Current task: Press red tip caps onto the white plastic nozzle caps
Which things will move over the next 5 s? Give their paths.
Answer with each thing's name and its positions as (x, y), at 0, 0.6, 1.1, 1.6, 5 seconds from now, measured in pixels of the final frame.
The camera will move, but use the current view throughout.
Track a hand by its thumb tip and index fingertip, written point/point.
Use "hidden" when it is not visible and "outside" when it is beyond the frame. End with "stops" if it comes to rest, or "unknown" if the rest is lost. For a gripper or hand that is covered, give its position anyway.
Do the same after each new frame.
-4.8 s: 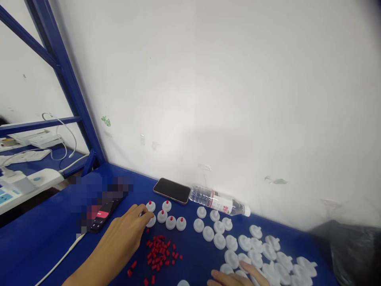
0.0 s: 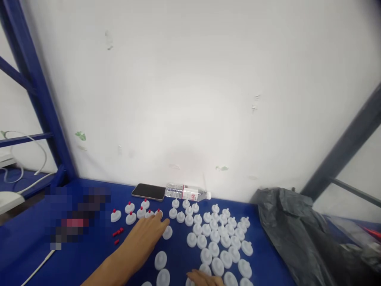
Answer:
left hand: (148, 233)/(165, 224) (99, 246)/(107, 234) (107, 239)/(115, 238) outside (113, 238)/(120, 230)

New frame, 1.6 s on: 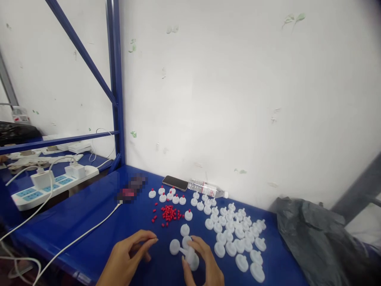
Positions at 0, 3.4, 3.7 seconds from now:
left hand: (154, 239)/(155, 239) (153, 205)/(156, 202) (154, 205)/(155, 206)

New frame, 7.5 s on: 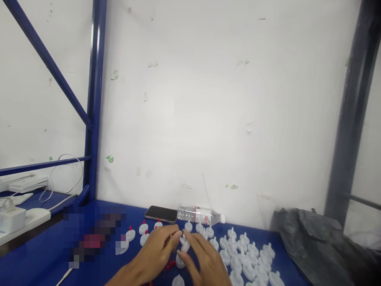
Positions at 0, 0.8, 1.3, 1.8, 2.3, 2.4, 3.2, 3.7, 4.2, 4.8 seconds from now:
white plastic nozzle cap: (185, 245) (152, 224) (151, 228) (152, 228) (154, 226) (153, 228) (145, 229) stops
white plastic nozzle cap: (178, 281) (178, 281) (178, 281) (178, 281) (178, 281) (178, 281) (178, 281) (178, 281) (179, 285) (195, 251)
white nozzle cap with red tip: (180, 261) (180, 261) (181, 258) (181, 258) (183, 259) (184, 259) (190, 260) (192, 261) stops
left hand: (179, 232)/(178, 246) (151, 216)/(153, 220) (150, 221)/(153, 223) (151, 222)/(155, 223) (153, 223)/(153, 223) (154, 225)/(152, 223) (175, 249)/(176, 250) (177, 261)/(178, 266) (179, 240)/(182, 242) (185, 245)/(189, 246)
right hand: (185, 251)/(183, 231) (191, 262)/(182, 263) (188, 265)/(177, 260) (193, 270)/(175, 261) (199, 273)/(178, 262) (198, 273)/(178, 262) (194, 263)/(185, 258) (196, 266)/(187, 244) (186, 283)/(178, 282) (195, 253)/(190, 253)

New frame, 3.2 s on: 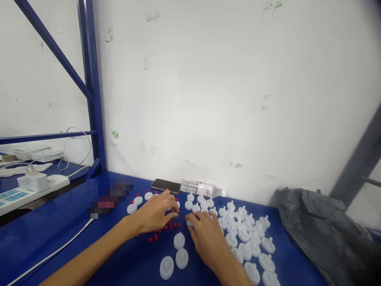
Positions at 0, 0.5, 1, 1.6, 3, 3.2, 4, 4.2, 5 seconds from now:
white plastic nozzle cap: (179, 241) (179, 241) (179, 240) (195, 216) (191, 212) (187, 202) (149, 201) (140, 201) (143, 194)
left hand: (177, 213)/(177, 214) (178, 223)/(179, 226) (180, 206)/(183, 208) (186, 210)/(189, 212) (183, 210)/(186, 216) (179, 192)/(180, 198) unknown
right hand: (193, 225)/(185, 221) (194, 227)/(188, 210) (185, 238)/(178, 237) (195, 217)/(190, 217) (187, 217)/(188, 210) (190, 212)/(191, 198) (190, 218)/(184, 217) (187, 221)/(186, 229) (184, 270)/(179, 254)

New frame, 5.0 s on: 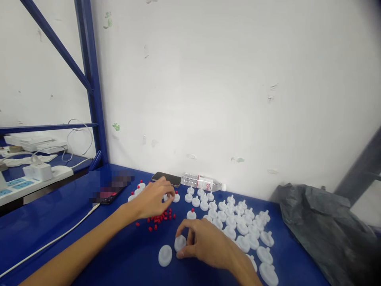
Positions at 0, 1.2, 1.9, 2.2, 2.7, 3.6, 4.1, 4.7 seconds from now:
white plastic nozzle cap: (180, 244) (190, 214) (189, 204) (190, 213) (190, 213) (187, 206) (165, 187) (165, 187)
left hand: (173, 197)/(172, 199) (186, 206)/(184, 205) (185, 201)/(183, 199) (191, 211)/(190, 208) (193, 211)/(191, 209) (189, 200)/(185, 197) (172, 181)/(171, 180) (172, 183)/(175, 183)
right hand: (181, 258)/(177, 243) (186, 217)/(184, 211) (188, 205)/(188, 192) (190, 198)/(191, 194) (191, 203)/(191, 194) (190, 201)/(188, 197) (194, 204)/(190, 201) (185, 217)/(178, 215)

